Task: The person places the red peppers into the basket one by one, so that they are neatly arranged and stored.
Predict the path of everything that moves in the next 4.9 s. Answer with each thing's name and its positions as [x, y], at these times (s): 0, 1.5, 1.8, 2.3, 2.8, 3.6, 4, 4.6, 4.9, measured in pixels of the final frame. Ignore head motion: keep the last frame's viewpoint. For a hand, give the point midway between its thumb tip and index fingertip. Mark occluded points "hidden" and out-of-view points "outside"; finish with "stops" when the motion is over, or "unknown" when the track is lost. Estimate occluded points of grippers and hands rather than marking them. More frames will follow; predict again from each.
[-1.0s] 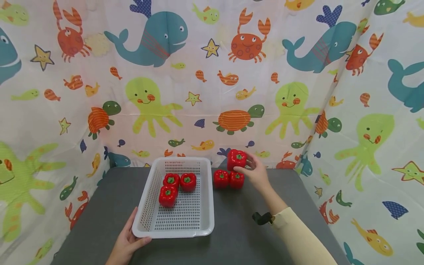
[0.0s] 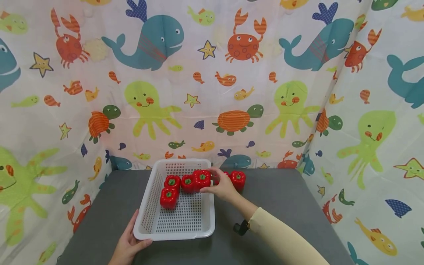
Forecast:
red bell pepper: [201, 180] [186, 196] stops
right hand: [206, 177] [190, 193] [190, 194] [191, 194] [192, 190] [205, 169] [224, 164] [243, 164] [246, 168]

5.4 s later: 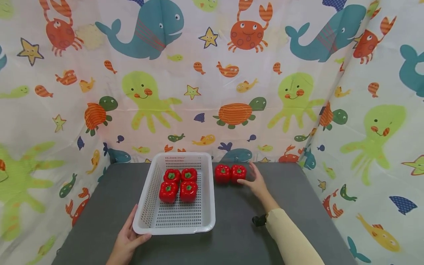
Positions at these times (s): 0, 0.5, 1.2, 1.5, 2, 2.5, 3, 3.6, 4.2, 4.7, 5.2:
red bell pepper: [239, 174] [238, 174] [244, 169] [243, 162] [238, 156] [222, 159] [202, 169] [176, 193] [168, 203] [166, 208] [166, 210]
right hand: [246, 170] [242, 171] [249, 166] [248, 159] [242, 154] [227, 156] [207, 167] [182, 191] [172, 201] [170, 206] [169, 208]

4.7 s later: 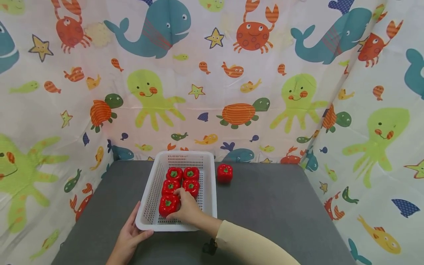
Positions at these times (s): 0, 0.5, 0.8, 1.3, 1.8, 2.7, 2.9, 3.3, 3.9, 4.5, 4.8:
red bell pepper: [225, 174] [225, 174] [225, 174] [225, 174] [225, 174] [225, 174] [225, 174] [225, 174] [225, 174] [228, 171] [229, 165]
right hand: [172, 204] [172, 206] [171, 205] [175, 201] [192, 174] [237, 151] [237, 154] [234, 164] [228, 170] [232, 169] [234, 163]

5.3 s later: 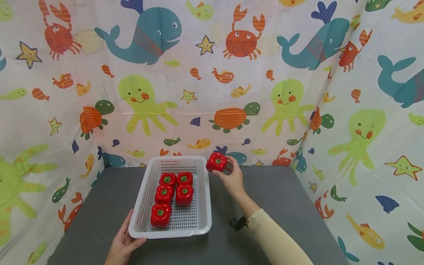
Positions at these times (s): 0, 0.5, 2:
red bell pepper: [217, 163] [195, 179] hidden
right hand: [221, 162] [200, 178] unknown

